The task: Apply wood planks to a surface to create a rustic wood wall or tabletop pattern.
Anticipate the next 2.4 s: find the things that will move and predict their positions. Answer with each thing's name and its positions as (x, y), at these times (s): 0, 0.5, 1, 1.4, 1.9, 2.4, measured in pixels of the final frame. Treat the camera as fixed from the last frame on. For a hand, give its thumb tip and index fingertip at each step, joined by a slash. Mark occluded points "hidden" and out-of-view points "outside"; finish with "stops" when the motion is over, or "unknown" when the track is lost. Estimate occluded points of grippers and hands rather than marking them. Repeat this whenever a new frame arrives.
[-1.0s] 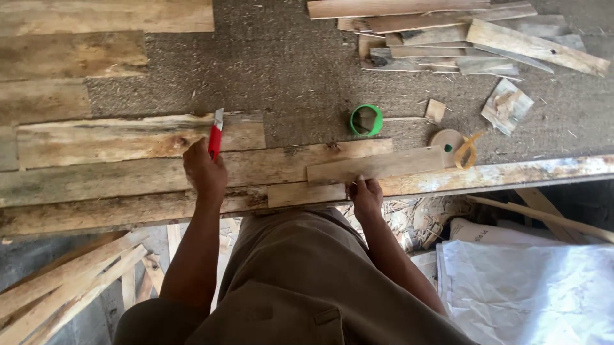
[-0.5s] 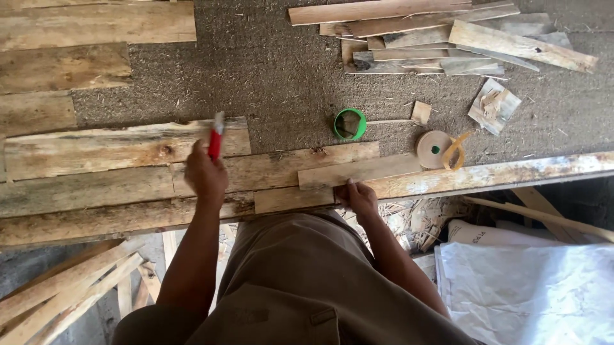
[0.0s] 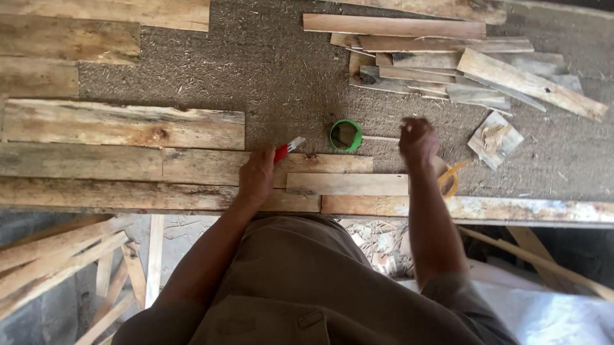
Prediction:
red utility knife: (284, 151) (286, 152) (285, 153) (281, 154) (275, 157) (266, 169)
wide knotty wood plank with dark stains: hidden (422, 90) (431, 88) (460, 74) (503, 60) (369, 84)
left hand: (272, 166)/(271, 147) (275, 168)/(270, 149) (273, 171)/(269, 150) (272, 169)/(266, 151) (273, 170)/(263, 149) (239, 123)/(238, 113)
right hand: (403, 126)/(402, 123) (411, 93)/(413, 91) (435, 89)/(431, 90) (495, 86)/(476, 91) (572, 84)/(579, 76) (406, 96)/(402, 98)

